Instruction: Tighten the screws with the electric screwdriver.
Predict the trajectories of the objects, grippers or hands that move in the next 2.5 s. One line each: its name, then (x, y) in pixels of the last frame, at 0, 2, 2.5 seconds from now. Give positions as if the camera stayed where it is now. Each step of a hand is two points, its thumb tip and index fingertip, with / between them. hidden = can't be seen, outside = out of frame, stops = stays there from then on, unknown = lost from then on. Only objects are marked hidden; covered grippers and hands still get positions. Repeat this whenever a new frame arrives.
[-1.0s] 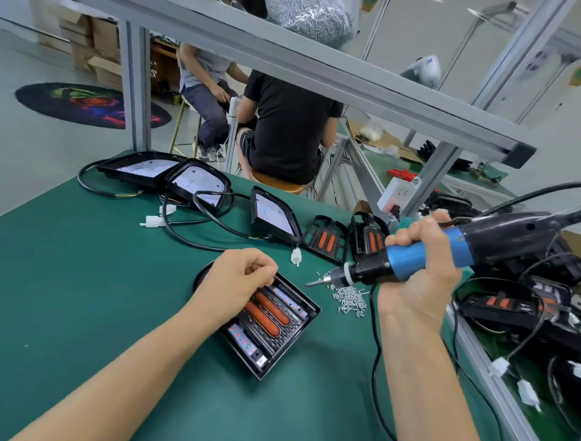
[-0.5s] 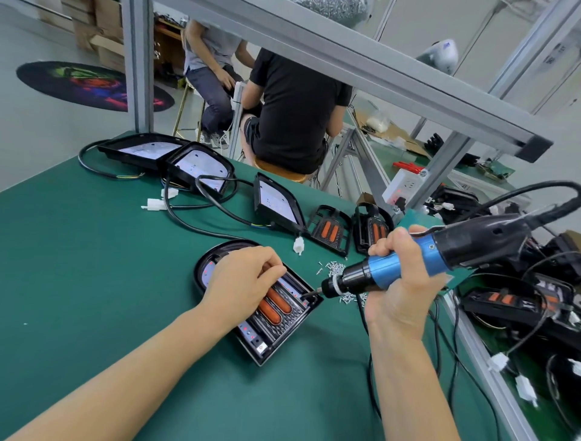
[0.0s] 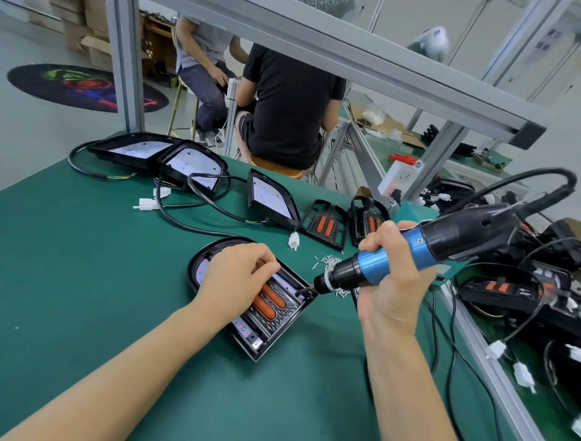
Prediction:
blue and black electric screwdriver: (399, 256) (477, 291) (509, 284)
left hand: (277, 262)/(275, 276) (326, 250)/(332, 245) (316, 267)/(322, 271)
right hand: (378, 225)/(396, 226) (412, 245)/(425, 251) (508, 241)/(517, 257)

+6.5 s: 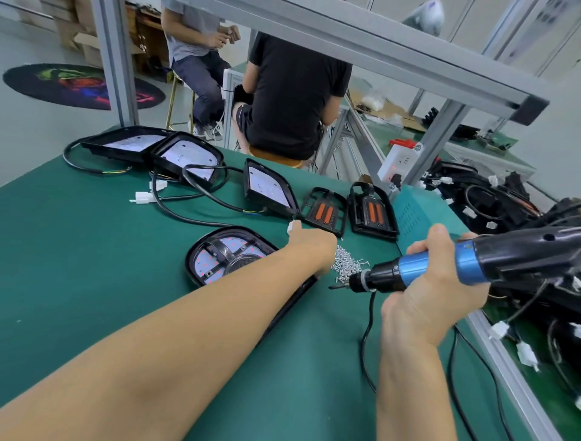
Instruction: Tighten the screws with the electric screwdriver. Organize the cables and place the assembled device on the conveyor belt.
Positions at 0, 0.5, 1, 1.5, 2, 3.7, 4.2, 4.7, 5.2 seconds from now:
blue and black electric screwdriver: hidden hidden (450, 277) (400, 285) (367, 283) (403, 288) stops
assembled black lamp with orange strips and cable: (238, 268) (238, 268) (238, 268) (248, 284) (245, 284) (254, 280) (239, 233) (266, 259) (272, 257)
small silver screw: hidden hidden (286, 281) (260, 318) (249, 326) hidden hidden hidden hidden

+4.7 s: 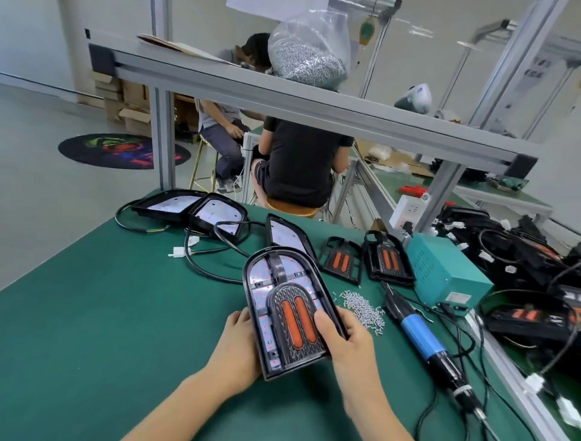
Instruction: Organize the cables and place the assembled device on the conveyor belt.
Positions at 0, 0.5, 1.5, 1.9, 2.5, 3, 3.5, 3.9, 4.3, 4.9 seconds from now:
assembled black lamp with orange strips and cable: (290, 309) (297, 307) (304, 318) (307, 318) (314, 308) (294, 302) (302, 316) (300, 312) (322, 301) (392, 290)
left hand: (266, 350)/(266, 309) (258, 291)/(283, 301) (202, 272)/(213, 266) (202, 268)/(217, 266) (266, 330)/(287, 323) (275, 352)/(295, 358) (219, 291)/(205, 298) (241, 277)/(251, 260) (318, 309)/(303, 258) (372, 286)/(364, 246)
right hand: (313, 311)/(311, 308) (317, 327)/(322, 314) (307, 337)/(311, 321) (309, 338)/(312, 322) (321, 331)/(306, 316) (304, 313)/(288, 305) (308, 326)/(300, 317) (308, 326)/(301, 315) (323, 317)/(318, 303) (392, 305)/(419, 273)

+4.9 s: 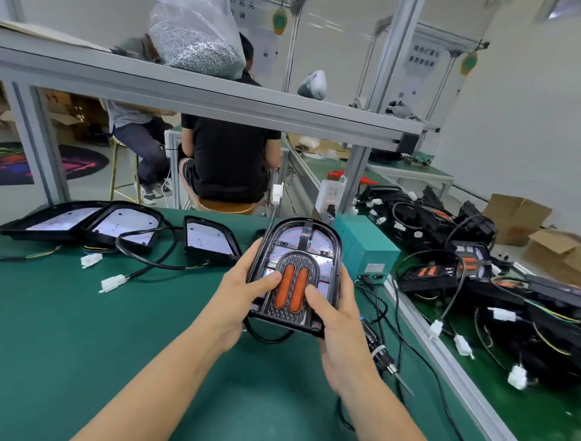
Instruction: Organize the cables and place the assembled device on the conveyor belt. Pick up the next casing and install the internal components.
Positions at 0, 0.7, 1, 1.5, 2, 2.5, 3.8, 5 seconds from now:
assembled black lamp with orange strips and cable: (294, 275) (395, 256) (436, 252) (466, 252) (467, 263) (462, 256) stops
left hand: (283, 275)/(273, 236) (393, 256)/(383, 229) (429, 256)/(414, 234) (450, 276)/(426, 241) (465, 284)/(442, 254) (442, 290)/(445, 268) (338, 280)/(332, 249) (192, 310)/(183, 284)
right hand: (302, 290)/(327, 254) (413, 268)/(425, 245) (453, 261)/(467, 245) (475, 252)/(503, 248) (482, 251)/(500, 263) (478, 260)/(514, 243) (349, 255)/(361, 240) (202, 289)/(211, 269)

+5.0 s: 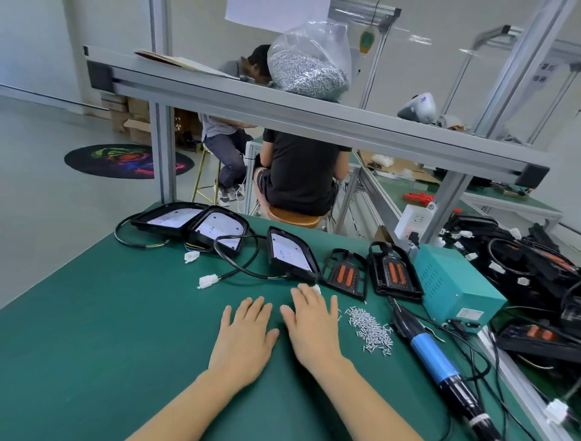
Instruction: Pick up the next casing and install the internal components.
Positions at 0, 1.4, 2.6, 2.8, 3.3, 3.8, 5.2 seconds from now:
black lamp casing with white LED board and cable: (292, 254) (258, 294) (267, 300) (264, 300) (259, 302) (256, 314) (274, 320)
black insert frame with two orange strips: (345, 274) (345, 274) (331, 244) (292, 250) (266, 302) (261, 313) (279, 312)
left hand: (275, 322)/(267, 293) (242, 289)/(250, 282) (242, 281)/(243, 270) (231, 275)/(244, 269) (222, 272)/(250, 273) (227, 299)/(230, 289) (313, 352)/(318, 355)
right hand: (285, 302)/(293, 283) (333, 300)/(308, 275) (318, 263)/(347, 250) (287, 273)/(305, 255) (265, 329)/(280, 301) (328, 304)/(324, 297) (417, 364)/(444, 347)

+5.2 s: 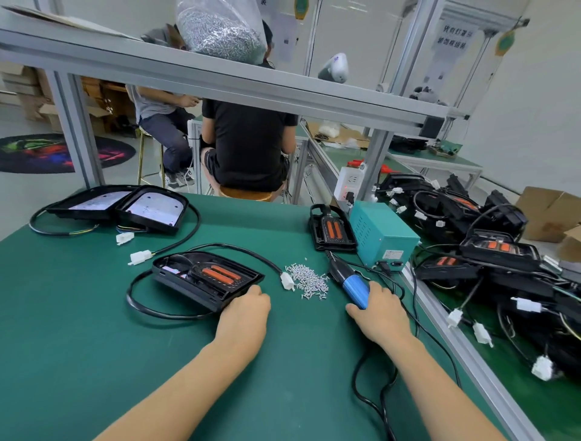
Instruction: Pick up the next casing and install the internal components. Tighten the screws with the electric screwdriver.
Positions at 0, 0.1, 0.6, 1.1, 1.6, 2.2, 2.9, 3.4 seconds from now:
blue and black electric screwdriver: (360, 293) (359, 292) (358, 290) (396, 239) (384, 217) (360, 208) (365, 221) (366, 220)
left hand: (253, 307)/(258, 309) (253, 308)/(258, 317) (280, 298)/(282, 301) (286, 283)/(291, 277) (256, 276)/(263, 274) (247, 279)/(256, 275) (219, 242)/(210, 230) (178, 251)/(153, 267)
right hand: (348, 302)/(370, 284) (348, 300)/(370, 285) (351, 299)/(370, 283) (370, 237)/(377, 227) (374, 187)/(386, 180) (350, 182)/(364, 171) (353, 198)/(369, 186) (358, 197)/(372, 191)

